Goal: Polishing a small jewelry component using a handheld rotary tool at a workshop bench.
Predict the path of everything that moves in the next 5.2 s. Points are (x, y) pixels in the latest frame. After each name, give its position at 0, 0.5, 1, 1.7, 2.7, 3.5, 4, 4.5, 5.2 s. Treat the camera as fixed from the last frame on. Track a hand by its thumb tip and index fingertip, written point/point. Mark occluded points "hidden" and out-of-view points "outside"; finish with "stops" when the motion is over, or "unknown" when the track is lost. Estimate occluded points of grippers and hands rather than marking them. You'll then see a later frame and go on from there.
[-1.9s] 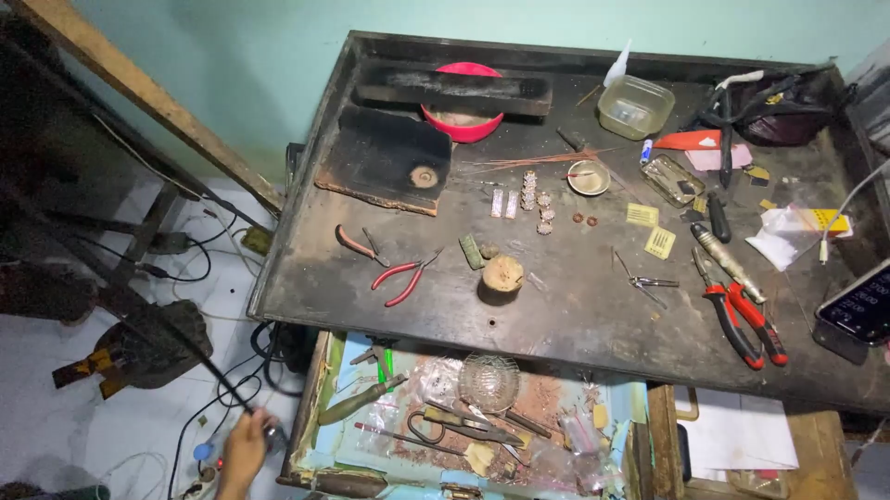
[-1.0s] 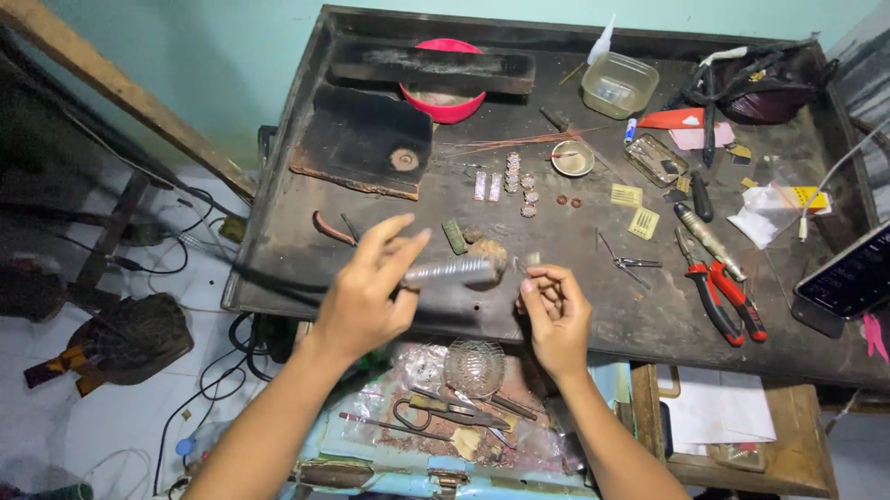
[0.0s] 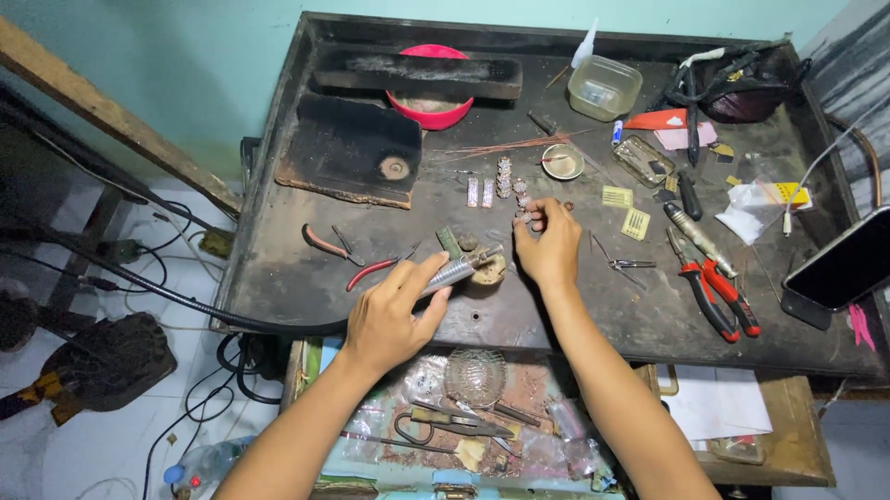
silver rotary tool handpiece with flexible shaft: (452, 271) (446, 289) (448, 295) (446, 287) (432, 281) (440, 291) (461, 308) (467, 312) (471, 318)
curved rose-gold jewelry band: (488, 193) (488, 193) (488, 193) (488, 193) (487, 198) (522, 267) (519, 293) (517, 298) (512, 297)
ornate rose-gold ring: (524, 217) (522, 260) (526, 262) (527, 217) hidden (526, 215) stops
left hand: (445, 292)/(444, 264) (452, 303)/(444, 277) (459, 303)/(454, 276) (452, 298)/(448, 270) (440, 289)/(434, 262) (451, 305)/(444, 277) (461, 319)/(464, 293) (463, 324)/(466, 299) (466, 329)/(470, 305)
right hand: (520, 223)/(530, 212) (519, 271)/(535, 259) (521, 270)/(540, 259) (523, 224)/(538, 215) (488, 211)/(490, 191) (522, 284)/(533, 234) (511, 318)/(517, 269) (518, 317)/(517, 278) (512, 315)/(501, 281)

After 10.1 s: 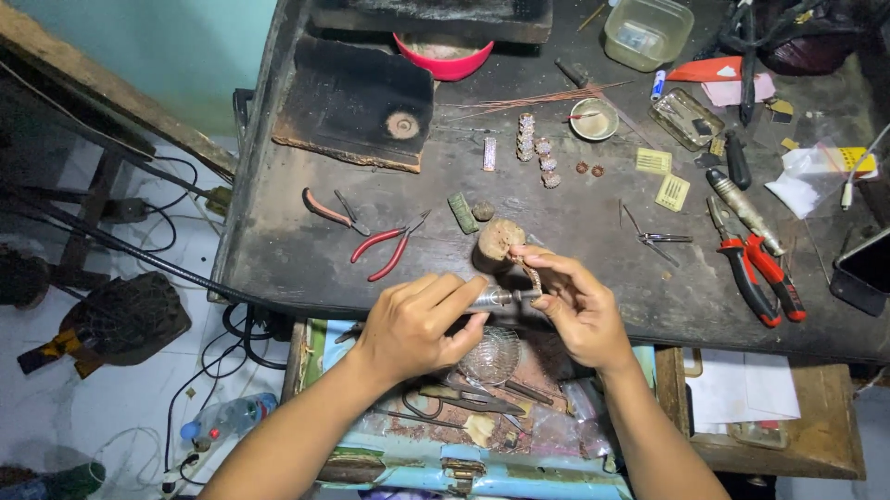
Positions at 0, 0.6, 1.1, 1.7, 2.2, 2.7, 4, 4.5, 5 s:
right hand: (533, 297)/(532, 260) (530, 300)/(533, 261) (528, 300)/(531, 263) (528, 303)/(546, 246) (530, 302)/(544, 253) (532, 301)/(541, 255) (523, 302)/(550, 252) (524, 305)/(554, 258) (526, 303)/(552, 259)

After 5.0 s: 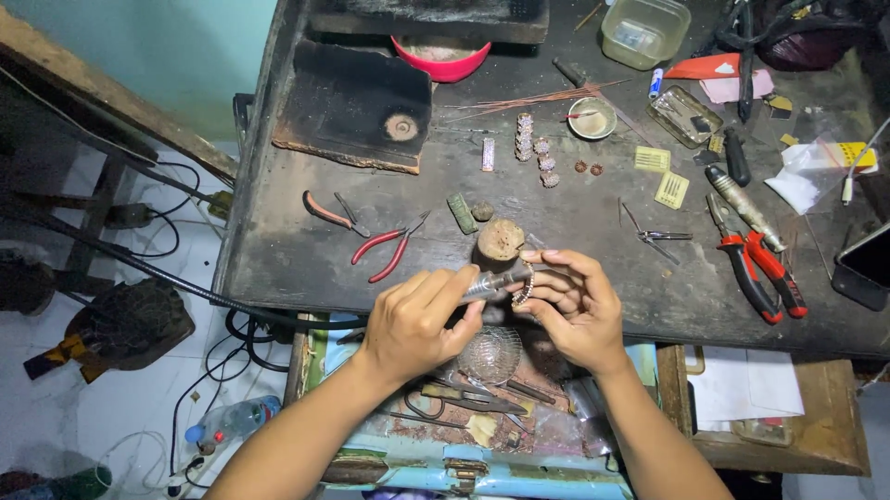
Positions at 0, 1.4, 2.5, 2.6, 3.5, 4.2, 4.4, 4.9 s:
left hand: (476, 296)/(476, 274) (478, 303)/(478, 281) (478, 307)/(476, 287) (477, 306)/(477, 285) (473, 301)/(472, 281) (472, 309)/(474, 286) stops
right hand: (526, 302)/(552, 258) (528, 300)/(547, 259) (530, 299)/(543, 252) (533, 297)/(542, 252) (535, 300)/(535, 256) stops

